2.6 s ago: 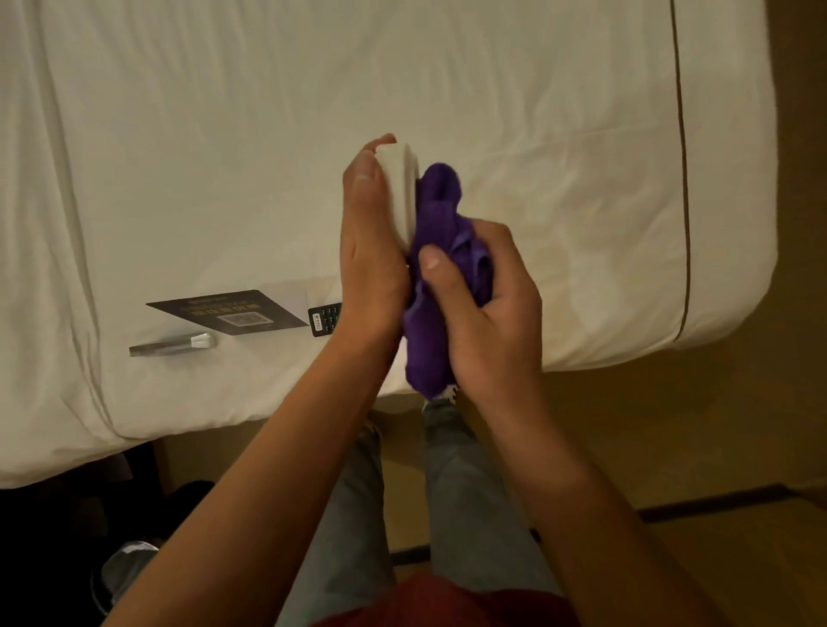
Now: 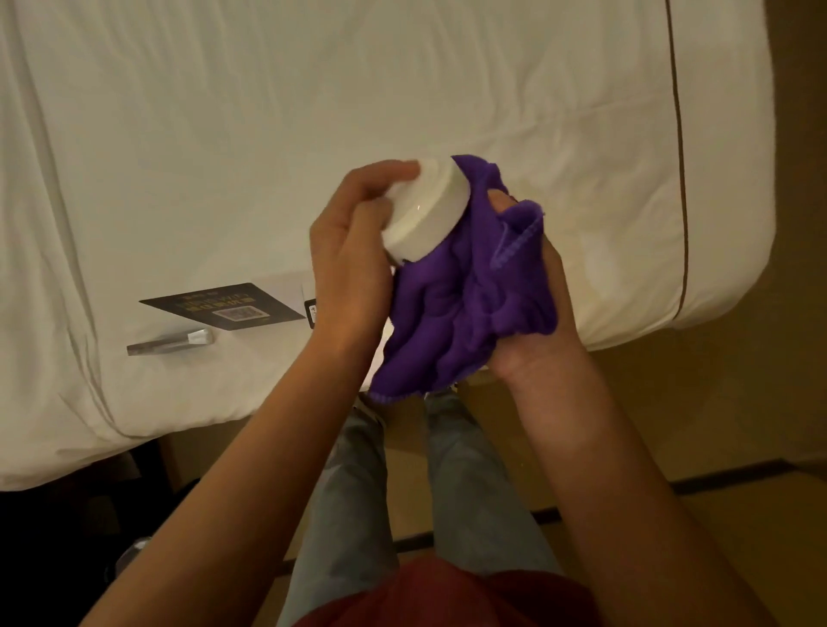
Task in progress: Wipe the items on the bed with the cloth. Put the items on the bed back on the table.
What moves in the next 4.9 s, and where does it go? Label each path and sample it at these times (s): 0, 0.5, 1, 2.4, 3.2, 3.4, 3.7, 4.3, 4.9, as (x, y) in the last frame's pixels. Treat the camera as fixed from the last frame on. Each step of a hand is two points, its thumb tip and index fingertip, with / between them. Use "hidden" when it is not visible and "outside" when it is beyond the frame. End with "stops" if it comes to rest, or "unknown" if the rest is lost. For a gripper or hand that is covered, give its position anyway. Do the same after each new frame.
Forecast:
purple cloth: hidden (406, 246) (433, 245) (550, 309) (533, 266) (493, 236) (387, 210) hidden hidden
white round ashtray: (426, 209) (365, 224) (398, 241) (466, 283) (452, 286) (452, 286) (452, 286) (452, 286) hidden
left hand: (375, 202)/(406, 176) (357, 172)/(379, 177) (370, 194)/(406, 216) (448, 272)/(458, 250) (470, 196)/(482, 218) (482, 165)/(490, 198) (337, 93)/(346, 103) unknown

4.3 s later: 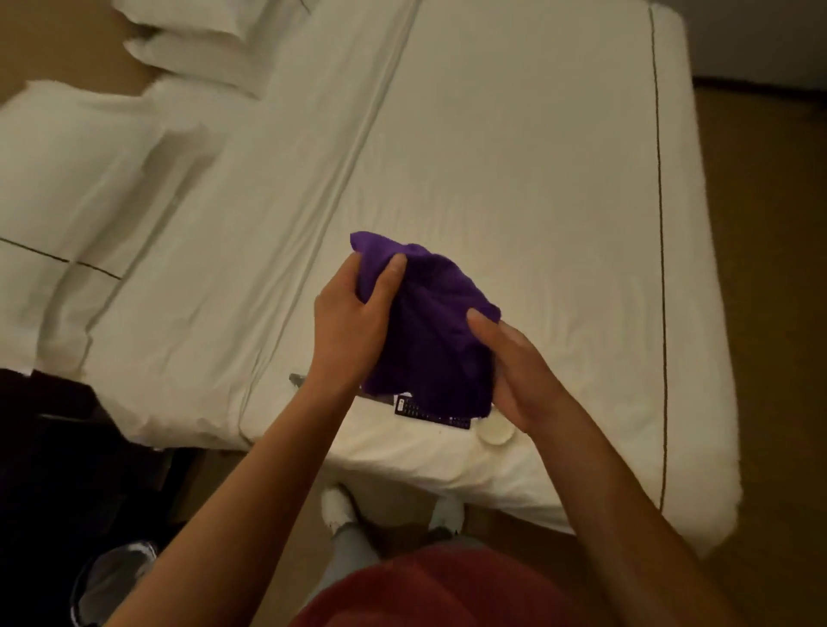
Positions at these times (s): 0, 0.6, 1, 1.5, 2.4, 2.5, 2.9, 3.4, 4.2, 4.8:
purple cloth: (426, 330) (145, 361) outside outside outside outside outside outside outside outside
left hand: (397, 253)/(394, 281) (63, 340)/(73, 329) outside outside outside outside outside outside outside outside
right hand: (462, 306)/(445, 301) (169, 320)/(179, 317) outside/(25, 335) outside outside outside outside outside outside outside

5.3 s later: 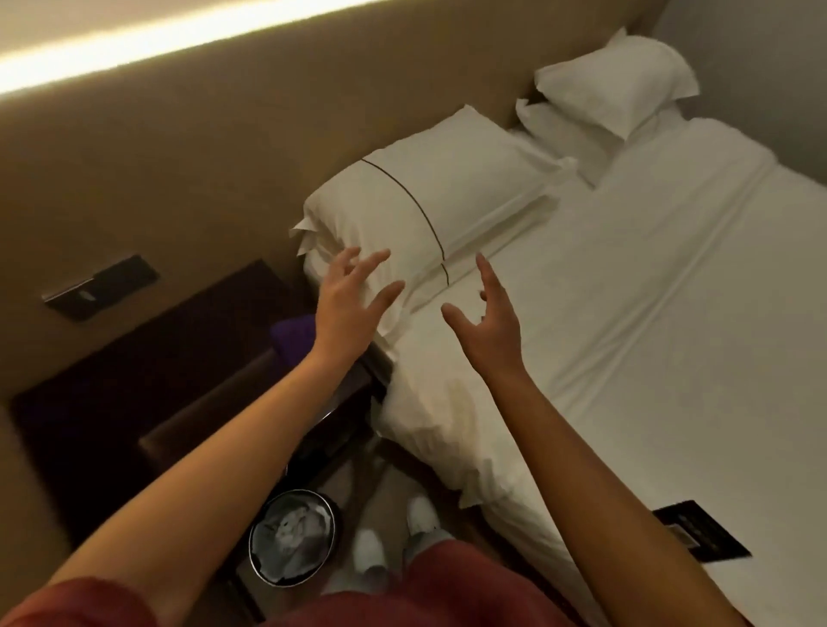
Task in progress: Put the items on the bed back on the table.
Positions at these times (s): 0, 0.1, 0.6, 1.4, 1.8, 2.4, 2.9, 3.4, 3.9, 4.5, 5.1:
black WiFi QR code sign: (700, 533) (700, 533) (700, 533) (700, 533) (736, 542) (683, 470) (436, 386) (249, 340) (158, 330) (99, 327) (99, 325)
small acrylic sign stand: (595, 491) (595, 491) (595, 491) (595, 491) (597, 497) (549, 432) (355, 391) (183, 372) (88, 382) (65, 378) (69, 381)
left hand: (400, 285)/(388, 256) (440, 305)/(430, 273) (647, 459)/(639, 422) (612, 505)/(625, 486) (611, 492)/(610, 485) (560, 430)/(559, 419) (350, 393)/(349, 377) (169, 373)/(162, 356) (67, 385)/(60, 374) (41, 379)/(38, 367) (46, 376)/(46, 365)
right hand: (446, 303)/(481, 255) (491, 321)/(525, 280) (720, 514)/(766, 486) (724, 549)/(744, 535) (719, 544)/(711, 536) (677, 451)/(668, 445) (452, 366)/(443, 363) (261, 316)/(252, 312) (153, 304)/(146, 302) (84, 302)/(76, 300) (83, 302)/(76, 302)

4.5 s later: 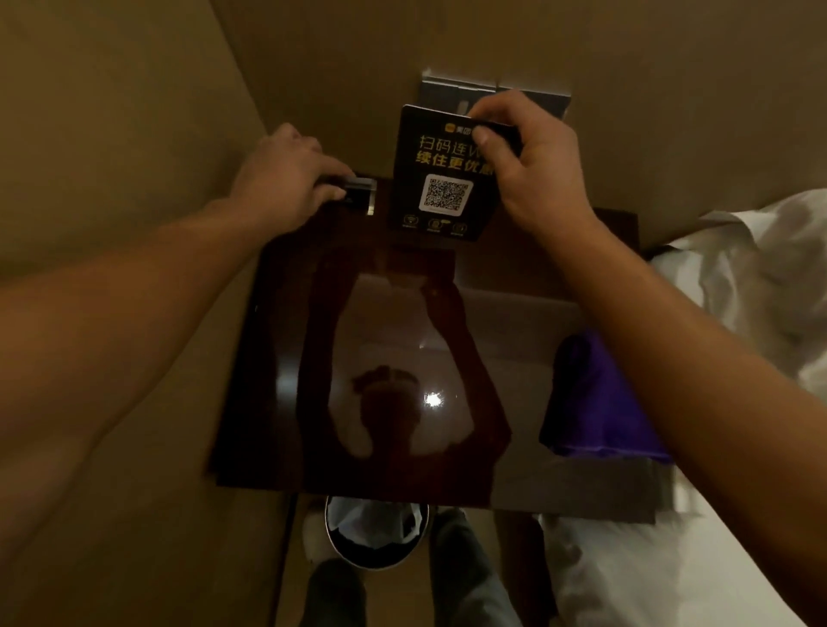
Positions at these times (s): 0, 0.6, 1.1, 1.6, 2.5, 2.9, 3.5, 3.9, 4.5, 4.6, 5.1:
black WiFi QR code sign: (450, 175) (437, 159) (405, 163) (395, 161) (405, 149) (405, 159) stops
small acrylic sign stand: (351, 195) (347, 192) (331, 191) (332, 190) (333, 179) (318, 185) stops
left hand: (340, 185)/(346, 164) (340, 177)/(348, 163) (322, 171)/(332, 157) (319, 180)/(330, 158) (338, 172)/(335, 142) (373, 154)/(351, 107) (448, 321)/(425, 252) (642, 539)/(647, 459) outside outside outside
right hand: (487, 130)/(477, 116) (462, 122)/(451, 114) (431, 132)/(421, 123) (424, 149)/(422, 103) (435, 152)/(441, 99) (487, 151)/(512, 85) (582, 345)/(655, 274) outside outside outside outside

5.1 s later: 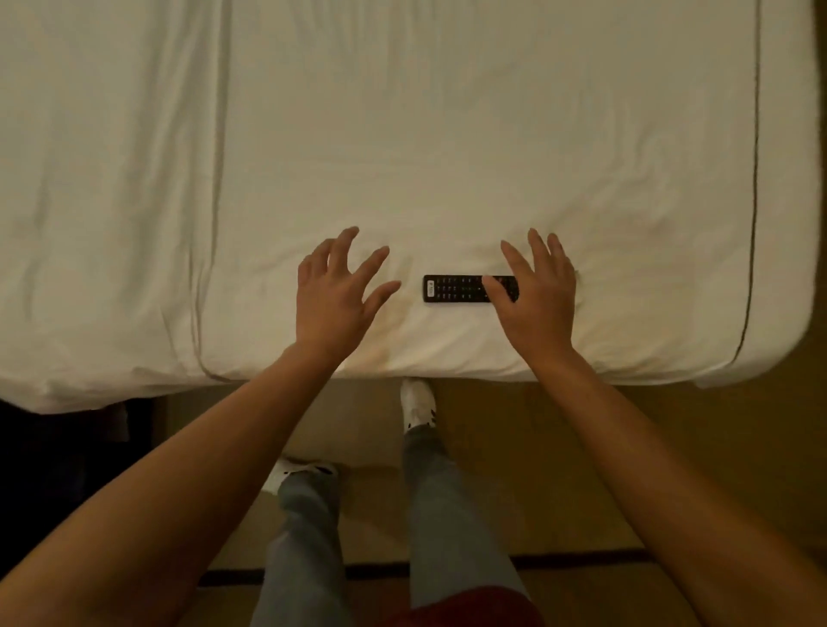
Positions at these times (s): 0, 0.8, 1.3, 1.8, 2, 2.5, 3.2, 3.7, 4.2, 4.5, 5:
white round ashtray: (518, 302) (559, 283) (550, 277) (460, 251) (363, 251) outside outside outside outside outside outside
black remote control: (470, 288) (485, 288) (466, 270) (321, 255) (244, 262) outside outside outside outside outside outside
left hand: (391, 281)/(377, 253) (477, 305)/(475, 269) (455, 287)/(446, 255) (312, 278)/(296, 240) (237, 287)/(216, 248) outside outside outside outside outside outside
right hand: (491, 275)/(509, 244) (536, 297)/(573, 263) (527, 295)/(561, 255) (443, 269)/(477, 220) (359, 272)/(388, 214) (41, 321)/(37, 241) outside outside outside outside outside

